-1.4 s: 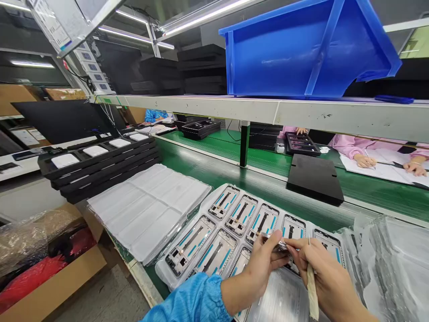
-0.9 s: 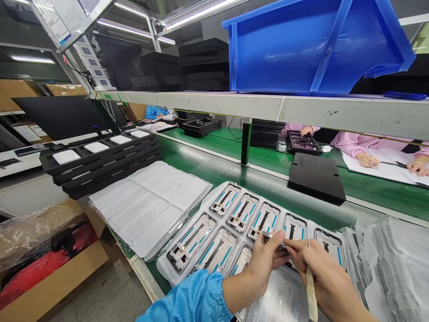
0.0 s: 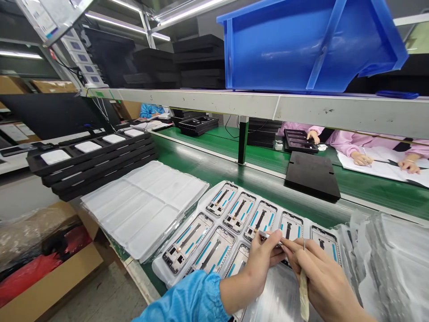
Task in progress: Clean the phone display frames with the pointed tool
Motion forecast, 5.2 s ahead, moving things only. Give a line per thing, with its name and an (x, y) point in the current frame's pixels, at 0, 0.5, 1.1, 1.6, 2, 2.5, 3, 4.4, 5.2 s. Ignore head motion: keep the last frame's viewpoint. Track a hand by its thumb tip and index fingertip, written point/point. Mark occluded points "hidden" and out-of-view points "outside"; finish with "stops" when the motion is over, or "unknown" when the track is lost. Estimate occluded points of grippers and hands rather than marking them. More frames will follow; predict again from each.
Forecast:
pointed tool with cream taped handle: (304, 284) (312, 281) (312, 276) (299, 287) (306, 283) (315, 269) (298, 267) (293, 259) (291, 262)
phone display frame with blue strips: (278, 241) (279, 241) (281, 240) (289, 242) (289, 244) (289, 243) (288, 237) stops
left hand: (277, 231)/(273, 234) (272, 227)/(272, 230) (274, 228)/(273, 232) (256, 214)/(283, 224) (260, 220)/(283, 226) (260, 218)/(282, 227) (255, 216)/(280, 225) stops
right hand: (294, 254)/(287, 264) (292, 250)/(305, 268) (287, 249)/(302, 264) (283, 258)/(292, 274) (288, 259)/(287, 259) (288, 249)/(286, 260) (281, 257)/(270, 251) (281, 259)/(274, 253) (282, 260)/(273, 254)

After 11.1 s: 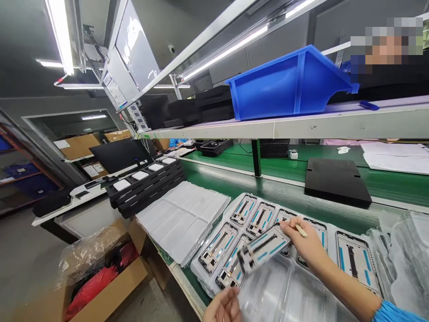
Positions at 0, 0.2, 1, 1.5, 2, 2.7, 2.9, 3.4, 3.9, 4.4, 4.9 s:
pointed tool with cream taped handle: (300, 230) (314, 225) (331, 215) (286, 247) (283, 248) (291, 247) (297, 237) stops
phone display frame with blue strips: (264, 249) (274, 221) (282, 205) (294, 216) (293, 220) (293, 220) (279, 218) stops
left hand: (231, 275)/(234, 275) (251, 245)/(252, 233) (266, 203)/(268, 203) (278, 214)/(286, 219) (279, 214)/(288, 223) (276, 212)/(280, 219) (274, 211)/(279, 217) (268, 208)/(277, 216) (275, 211)/(277, 216) stops
right hand: (280, 225)/(292, 230) (292, 216)/(304, 224) (306, 201)/(320, 208) (276, 235)/(279, 241) (276, 236)/(278, 243) (278, 231)/(285, 241) (283, 226)/(292, 234) stops

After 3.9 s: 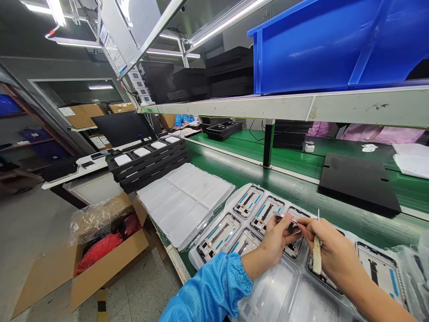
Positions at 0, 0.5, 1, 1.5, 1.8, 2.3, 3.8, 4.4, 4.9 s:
pointed tool with cream taped handle: (317, 246) (315, 247) (315, 247) (320, 244) (319, 242) (318, 245) (320, 242) (315, 246) (334, 251)
left hand: (291, 214)/(289, 217) (292, 214)/(289, 218) (291, 214)/(292, 220) (290, 212)/(296, 221) (290, 212)/(295, 221) (288, 213)/(293, 220) (288, 213)/(294, 220) (278, 206)/(292, 214) (274, 206)/(294, 213)
right hand: (303, 230)/(311, 244) (302, 230)/(307, 242) (301, 229)/(309, 244) (301, 227)/(313, 241) (300, 225)/(313, 239) (304, 228)/(313, 243) (301, 228)/(315, 238) (297, 230)/(309, 242) (309, 225)/(298, 229)

